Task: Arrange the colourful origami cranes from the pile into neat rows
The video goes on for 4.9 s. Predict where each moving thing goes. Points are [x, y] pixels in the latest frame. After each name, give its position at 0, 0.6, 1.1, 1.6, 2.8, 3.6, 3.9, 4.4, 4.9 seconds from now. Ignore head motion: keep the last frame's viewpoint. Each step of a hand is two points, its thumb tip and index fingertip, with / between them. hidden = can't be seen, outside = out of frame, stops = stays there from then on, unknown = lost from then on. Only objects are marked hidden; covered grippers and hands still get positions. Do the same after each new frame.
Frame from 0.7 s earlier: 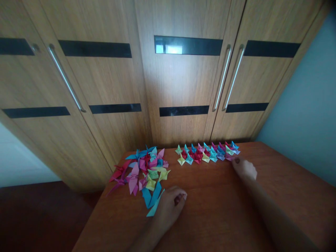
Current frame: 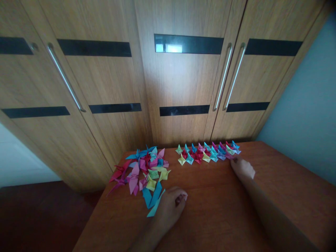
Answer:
pink origami crane: [143, 183] [143, 183] [143, 183] hidden [184, 189] [240, 147] [241, 158] [238, 156] [238, 157]
left hand: [185, 197]/[189, 201] [161, 178]/[165, 176] [140, 175]/[138, 175] unknown
right hand: [232, 159]/[234, 160] [203, 167]/[203, 173] [197, 171]/[200, 180] [196, 172]/[200, 181] [189, 188]/[187, 188] [244, 153]/[245, 154] [243, 161]/[246, 162] [239, 160]/[243, 159] [242, 160]/[245, 160]

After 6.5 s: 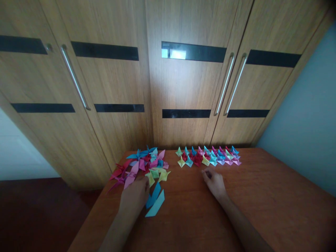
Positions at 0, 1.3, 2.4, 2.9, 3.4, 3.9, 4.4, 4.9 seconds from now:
yellow origami crane: [150, 180] [183, 188] [246, 161] stops
left hand: [147, 185]/[147, 187] [177, 193]/[178, 188] [182, 200]/[187, 199] [182, 200]/[187, 198] [181, 199]/[187, 197] [157, 179]/[159, 174] [154, 178]/[156, 170] [149, 176]/[155, 170]
right hand: [203, 171]/[203, 176] [188, 190]/[188, 191] [248, 165]/[251, 168] [245, 164]/[249, 166] [249, 164]/[252, 165] [212, 171]/[212, 178] [187, 176]/[189, 186] [187, 176]/[189, 186]

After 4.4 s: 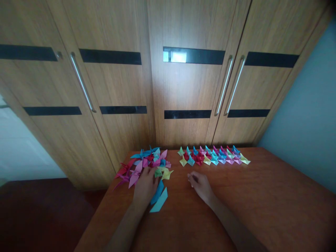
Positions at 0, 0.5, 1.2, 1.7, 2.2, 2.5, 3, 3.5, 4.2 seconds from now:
light green origami crane: [158, 173] [158, 173] [159, 174] [180, 181] [185, 186] [231, 161] [247, 167] stops
left hand: [157, 176]/[159, 169] [152, 174]/[158, 168] [152, 175]/[156, 172] [172, 183]/[177, 179] [179, 188]/[182, 180] [185, 199]/[189, 187] [186, 202]/[193, 201] stops
right hand: [189, 175]/[191, 184] [189, 174]/[191, 184] [189, 175]/[191, 184] [188, 182]/[185, 182] [190, 184]/[191, 187] [236, 166]/[236, 170] [250, 170]/[254, 173] unknown

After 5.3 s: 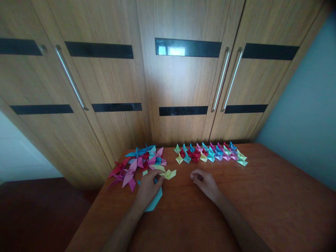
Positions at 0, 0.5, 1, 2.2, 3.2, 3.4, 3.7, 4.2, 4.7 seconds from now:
yellow origami crane: [170, 174] [182, 189] [182, 187] [235, 161] stops
magenta origami crane: [152, 162] [152, 162] [152, 162] [152, 162] [152, 162] [155, 163] [159, 166] [168, 170] [180, 176]
left hand: [162, 177]/[165, 175] [176, 189]/[180, 190] [177, 188]/[179, 189] [181, 196]/[187, 194] [169, 183]/[174, 181] [158, 171]/[161, 166] [155, 162]/[155, 157] [156, 160]/[157, 157] [177, 177]/[178, 172]
right hand: [192, 176]/[192, 179] [186, 188]/[186, 189] [188, 188]/[187, 187] [236, 165]/[239, 166] [193, 172]/[195, 179] [193, 174]/[196, 181] [194, 172]/[196, 180] [194, 172]/[197, 181] [193, 176]/[191, 180]

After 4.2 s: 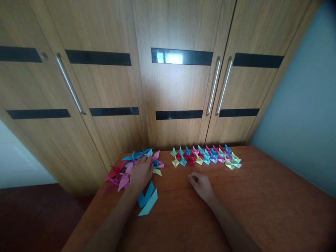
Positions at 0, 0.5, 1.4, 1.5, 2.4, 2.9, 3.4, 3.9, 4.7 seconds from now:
magenta origami crane: [164, 173] [175, 179] [182, 181] [194, 169] [222, 165] stops
left hand: [152, 164]/[153, 160] [171, 180]/[173, 175] [176, 188]/[176, 183] [176, 190]/[177, 184] [178, 194]/[181, 191] [178, 197]/[183, 193] [177, 195]/[181, 192] [156, 168]/[160, 164] [151, 165]/[155, 163]
right hand: [189, 175]/[192, 184] [188, 179]/[186, 184] [189, 181]/[188, 182] [200, 173]/[198, 173] [224, 169]/[225, 171] [223, 168]/[225, 169] [211, 171]/[213, 176] [189, 176]/[191, 180] [190, 175]/[192, 179]

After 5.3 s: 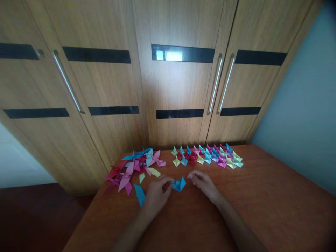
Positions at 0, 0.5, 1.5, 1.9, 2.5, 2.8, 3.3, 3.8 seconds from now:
blue origami crane: [179, 185] [179, 189] [216, 166] stops
left hand: [171, 185]/[176, 183] [173, 189]/[178, 187] [177, 197]/[183, 198] [179, 199]/[185, 200] [179, 197]/[184, 197] [160, 176]/[164, 171] [155, 162]/[158, 160] [155, 162]/[158, 162]
right hand: [190, 175]/[189, 179] [184, 193]/[183, 190] [219, 170]/[222, 172] [218, 168]/[220, 169] [217, 169]/[219, 172] [201, 173]/[202, 178] stops

